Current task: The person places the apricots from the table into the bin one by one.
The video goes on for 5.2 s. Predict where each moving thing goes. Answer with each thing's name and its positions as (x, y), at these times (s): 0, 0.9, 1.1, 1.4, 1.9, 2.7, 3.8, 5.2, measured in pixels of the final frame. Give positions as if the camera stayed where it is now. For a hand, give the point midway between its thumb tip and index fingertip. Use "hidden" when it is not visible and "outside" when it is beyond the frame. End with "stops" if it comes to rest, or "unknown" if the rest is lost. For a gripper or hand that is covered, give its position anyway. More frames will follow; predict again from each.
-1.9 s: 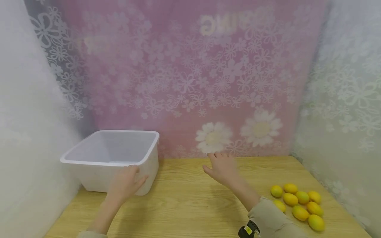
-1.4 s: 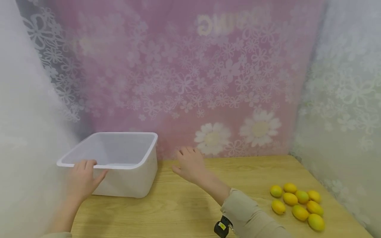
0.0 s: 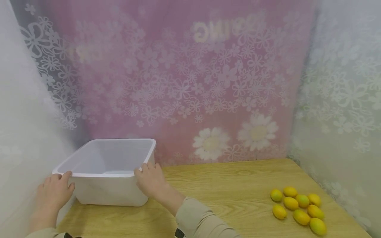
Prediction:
white plastic bin: (108, 170) (111, 172) (112, 173) (115, 173) (122, 173) (138, 175) (167, 176) (202, 181)
left hand: (77, 177) (72, 179) (72, 179) (75, 179) (80, 181) (98, 183) (128, 185) (162, 192)
right hand: (142, 178) (147, 177) (149, 178) (151, 176) (160, 175) (179, 174) (213, 176) (254, 187)

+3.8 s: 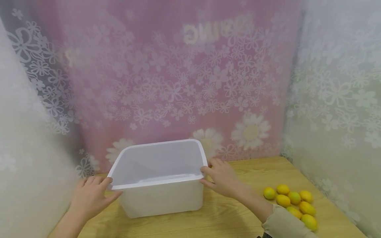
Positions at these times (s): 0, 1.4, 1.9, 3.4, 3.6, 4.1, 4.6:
white plastic bin: (160, 177) (194, 181) (198, 189) (198, 197) stops
left hand: (121, 188) (154, 194) (155, 201) (165, 211) (167, 213) (164, 216) (163, 220)
right hand: (205, 176) (245, 186) (251, 194) (256, 198) (261, 196) (272, 191) (280, 202)

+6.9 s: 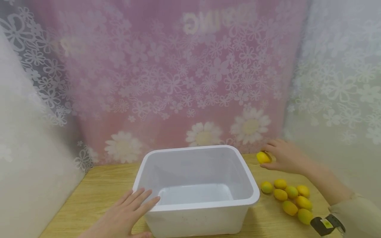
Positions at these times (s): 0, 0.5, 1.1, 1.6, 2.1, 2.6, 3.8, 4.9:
yellow apricot: (264, 157) (247, 149) (228, 163) hidden hidden hidden hidden hidden
right hand: (264, 159) (249, 151) (234, 148) (247, 153) (266, 162) (274, 170) (269, 184) (266, 184)

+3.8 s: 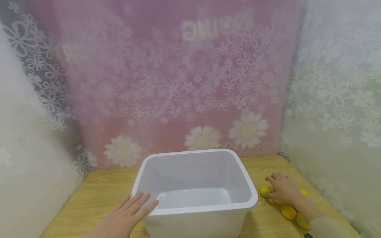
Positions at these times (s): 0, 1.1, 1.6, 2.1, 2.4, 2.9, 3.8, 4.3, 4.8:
yellow-green apricot: (266, 191) (263, 186) (267, 178) (268, 170) (268, 165) (266, 155) (250, 145) (237, 148) (230, 150)
right hand: (267, 188) (264, 187) (268, 180) (269, 172) (268, 166) (267, 158) (252, 147) (239, 150) (232, 152)

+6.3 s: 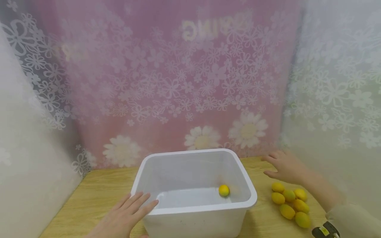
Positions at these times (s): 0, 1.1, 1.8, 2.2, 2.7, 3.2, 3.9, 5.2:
yellow apricot: (277, 198) (277, 198) (273, 191) (267, 178) (262, 162) (254, 148) (231, 147) (173, 195)
right hand: (265, 166) (280, 198) (276, 192) (269, 178) (264, 163) (257, 149) (235, 150) (256, 158)

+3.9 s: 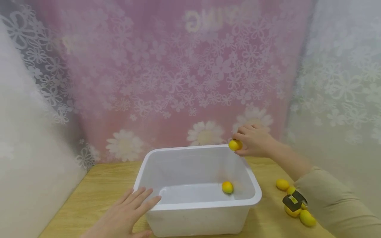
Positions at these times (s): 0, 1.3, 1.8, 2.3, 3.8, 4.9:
yellow apricot: (235, 145) (174, 194) (174, 194) hidden hidden hidden
yellow apricot: (283, 184) (283, 184) (283, 184) (283, 184) (280, 181) (269, 154)
right hand: (239, 147) (261, 155) (281, 169) (282, 175) (281, 181) (272, 156)

